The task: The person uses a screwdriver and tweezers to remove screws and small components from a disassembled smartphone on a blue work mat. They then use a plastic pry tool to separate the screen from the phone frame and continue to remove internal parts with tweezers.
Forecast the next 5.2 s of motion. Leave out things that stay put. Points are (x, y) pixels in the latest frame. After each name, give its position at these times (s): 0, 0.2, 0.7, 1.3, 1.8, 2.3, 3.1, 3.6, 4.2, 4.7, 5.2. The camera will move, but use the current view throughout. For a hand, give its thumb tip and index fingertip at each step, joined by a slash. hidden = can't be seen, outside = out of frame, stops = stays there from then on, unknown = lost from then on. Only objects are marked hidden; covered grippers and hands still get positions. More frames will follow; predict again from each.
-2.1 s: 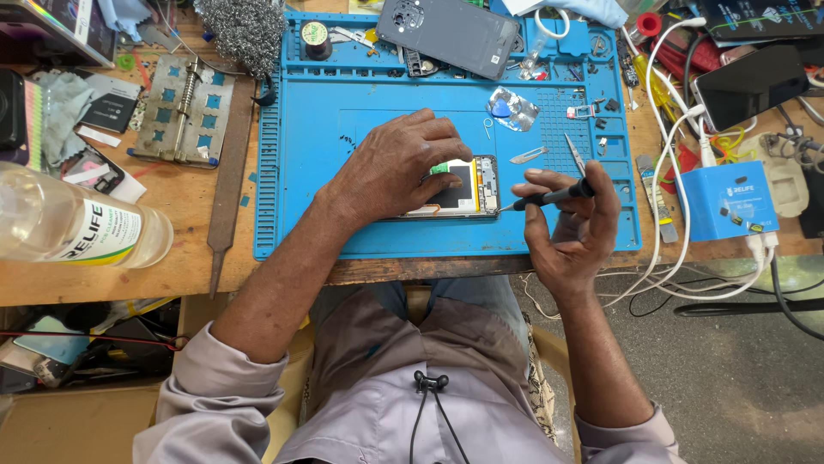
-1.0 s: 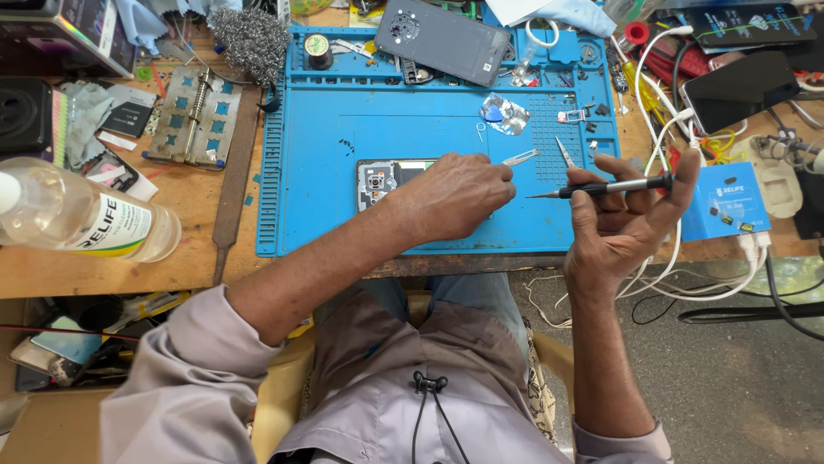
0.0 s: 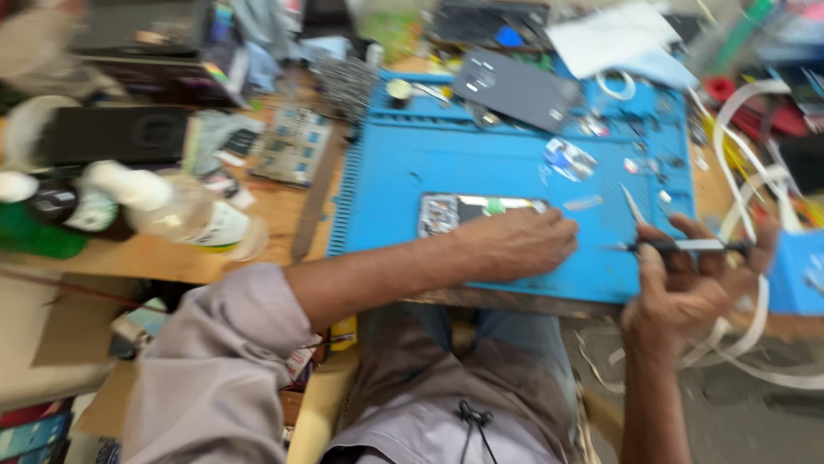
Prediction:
black and silver screwdriver: (689, 245) (679, 243) (660, 244) (594, 222) (582, 219) (571, 207) (571, 199) (579, 201) (576, 199) (580, 205) (605, 207)
left hand: (547, 252)/(553, 239) (553, 252)/(557, 241) (533, 246)/(543, 239) (519, 266)/(531, 195) (522, 265)/(531, 195) (556, 213)/(583, 151) (565, 234)/(581, 167) (570, 231)/(593, 172) (569, 230)/(588, 180) (567, 227)/(583, 179) (537, 232)/(543, 219)
right hand: (647, 250)/(771, 235) (648, 251)/(771, 232) (631, 249)/(749, 234) (569, 227)/(637, 192) (556, 225)/(612, 188) (566, 209)/(589, 162) (555, 217)/(584, 168) (565, 215)/(596, 167) (558, 220)/(597, 167) (558, 225)/(603, 166) (578, 219)/(656, 165)

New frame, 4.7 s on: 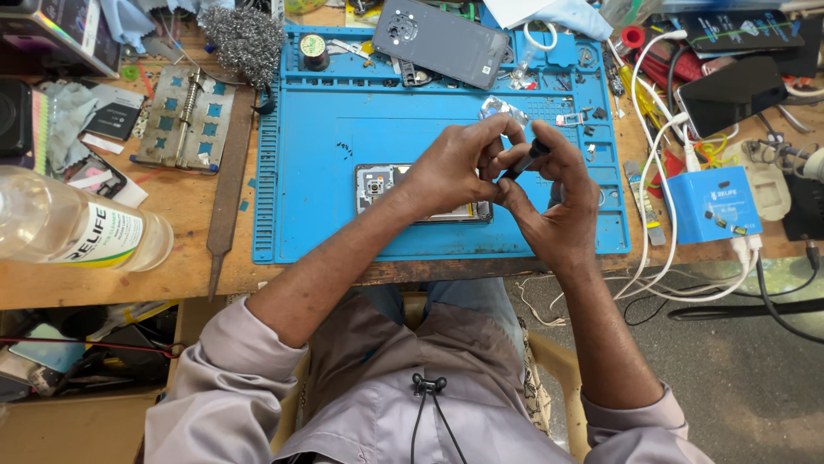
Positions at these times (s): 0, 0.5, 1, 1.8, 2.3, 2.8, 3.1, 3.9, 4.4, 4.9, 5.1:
black and silver screwdriver: (519, 164) (544, 164) (529, 169) (515, 168) (499, 157) (507, 155) (499, 160) (513, 156) (516, 157) (547, 144) (532, 151)
left hand: (508, 188)/(520, 137) (481, 196)/(485, 182) (365, 138)/(360, 138) (481, 172)/(505, 126) (494, 195)/(508, 120) (499, 183)/(517, 118) (507, 187)/(534, 126) (501, 193)/(519, 114) (460, 145)/(483, 105) (458, 170)/(463, 162) (375, 130)/(376, 131)
right hand: (500, 186)/(539, 123) (519, 178)/(588, 118) (507, 179)/(560, 128) (490, 179)/(534, 132) (500, 173)/(511, 117) (492, 175)/(513, 112) (484, 181)/(511, 120) (496, 174)/(525, 105) (499, 177)/(544, 108) (519, 158)/(608, 104) (510, 164)/(576, 114)

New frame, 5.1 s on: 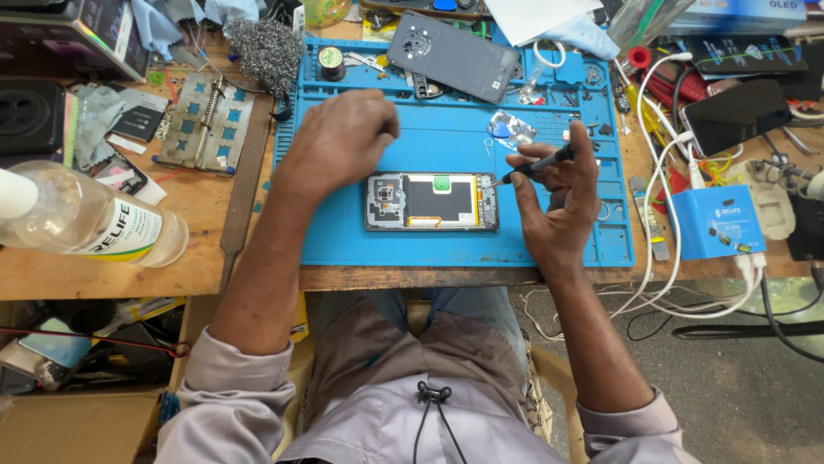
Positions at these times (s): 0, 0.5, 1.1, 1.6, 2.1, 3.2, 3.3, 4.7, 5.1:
black and silver screwdriver: (538, 164) (526, 163) (515, 151) (513, 153) (516, 154) (558, 151) (556, 157) (524, 146) (513, 134)
left hand: (385, 139)/(387, 139) (416, 144)/(421, 130) (506, 186)/(515, 120) (503, 178)/(518, 124) (507, 180)/(523, 130) (437, 160)/(438, 155) (420, 153)/(420, 145) (426, 122)/(431, 108) (500, 156)/(518, 95)
right hand: (516, 176)/(582, 130) (500, 174)/(551, 124) (504, 165)/(520, 108) (501, 168)/(523, 111) (506, 166)/(534, 113) (534, 160)/(618, 113) (533, 165)/(615, 119) (499, 155)/(547, 101) (498, 149)/(516, 85)

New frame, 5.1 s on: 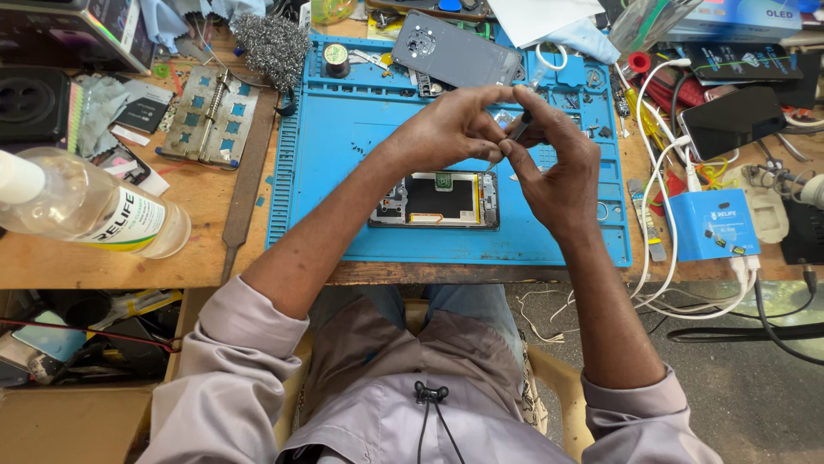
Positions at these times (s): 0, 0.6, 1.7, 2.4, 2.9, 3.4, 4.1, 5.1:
black and silver screwdriver: (514, 134) (514, 137) (519, 142) (524, 141) (539, 141) (563, 140) (539, 153) (527, 145)
left hand: (501, 156)/(519, 96) (503, 165)/(519, 111) (514, 168)/(524, 113) (506, 168)/(519, 117) (482, 149)/(487, 138) (465, 165)/(467, 159) (417, 133)/(419, 129) (514, 171)/(519, 112)
right hand: (499, 149)/(518, 86) (499, 159)/(522, 88) (502, 161)/(539, 92) (504, 162)/(541, 93) (517, 156)/(575, 93) (540, 151)/(622, 103) (518, 162)/(570, 113) (515, 159)/(541, 104)

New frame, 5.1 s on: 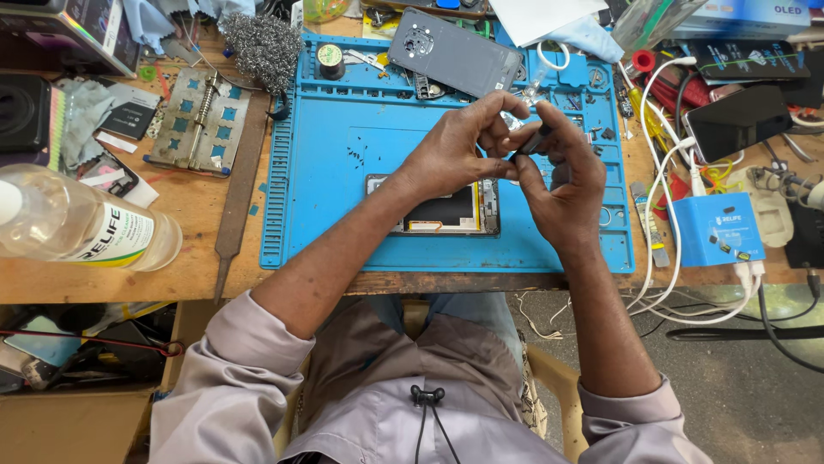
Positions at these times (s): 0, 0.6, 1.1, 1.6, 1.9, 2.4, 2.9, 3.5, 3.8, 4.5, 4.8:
black and silver screwdriver: (528, 147) (529, 145) (528, 145) (530, 150) (545, 148) (539, 165) (534, 163) (522, 166) stops
left hand: (514, 174)/(519, 113) (510, 184)/(520, 123) (513, 179)/(521, 127) (515, 182)/(534, 119) (499, 171)/(502, 159) (378, 142)/(385, 137) (478, 159)/(490, 135) (520, 202)/(531, 144) (516, 198)/(528, 141) (518, 200)/(537, 143) (519, 202)/(535, 141)
right hand: (515, 162)/(542, 106) (511, 170)/(547, 106) (505, 171)/(547, 109) (509, 167)/(558, 108) (522, 165)/(588, 111) (525, 175)/(571, 125) (516, 175)/(559, 124) (517, 172)/(541, 128) (522, 171)/(549, 125) (518, 180)/(553, 128) (518, 181)/(551, 128)

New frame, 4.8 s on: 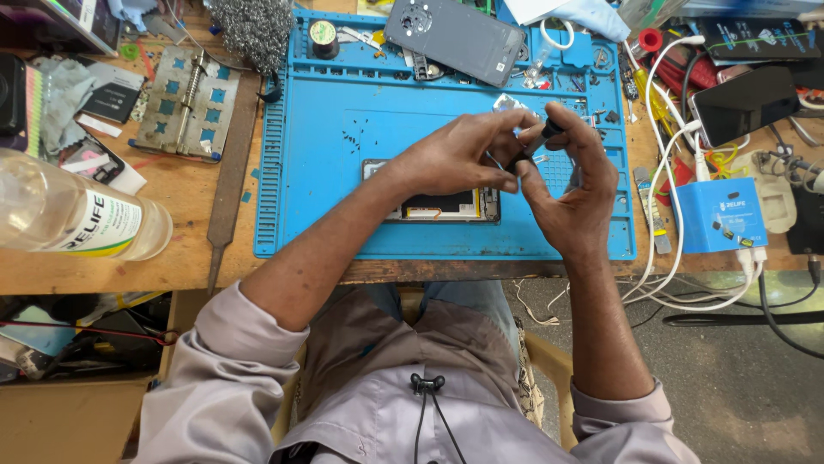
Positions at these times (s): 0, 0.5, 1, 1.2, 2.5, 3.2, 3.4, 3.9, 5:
black and silver screwdriver: (529, 150) (534, 152) (554, 147) (572, 148) (567, 194) (581, 174) (571, 185) (537, 224) (537, 224)
disassembled smartphone: (433, 195) (433, 195) (433, 195) (433, 195) (433, 195) (433, 195) (436, 194) (433, 181) (510, 167)
blue plastic pry pick: (503, 116) (503, 116) (503, 116) (503, 116) (503, 116) (503, 116) (503, 116) (503, 116) (546, 132)
left hand: (518, 188)/(536, 125) (519, 183)/(532, 124) (496, 186)/(499, 170) (472, 167)/(468, 156) (495, 224)/(498, 212) (370, 202)/(374, 145) (374, 229)/(380, 151) (422, 188)/(400, 106) (505, 150)/(506, 135)
right hand: (518, 167)/(553, 112) (518, 168)/(558, 110) (529, 159)/(607, 98) (544, 157)/(635, 110) (549, 201)/(622, 173) (547, 184)/(559, 135) (487, 225)/(488, 160) (536, 124)/(536, 102) (546, 138)/(549, 108)

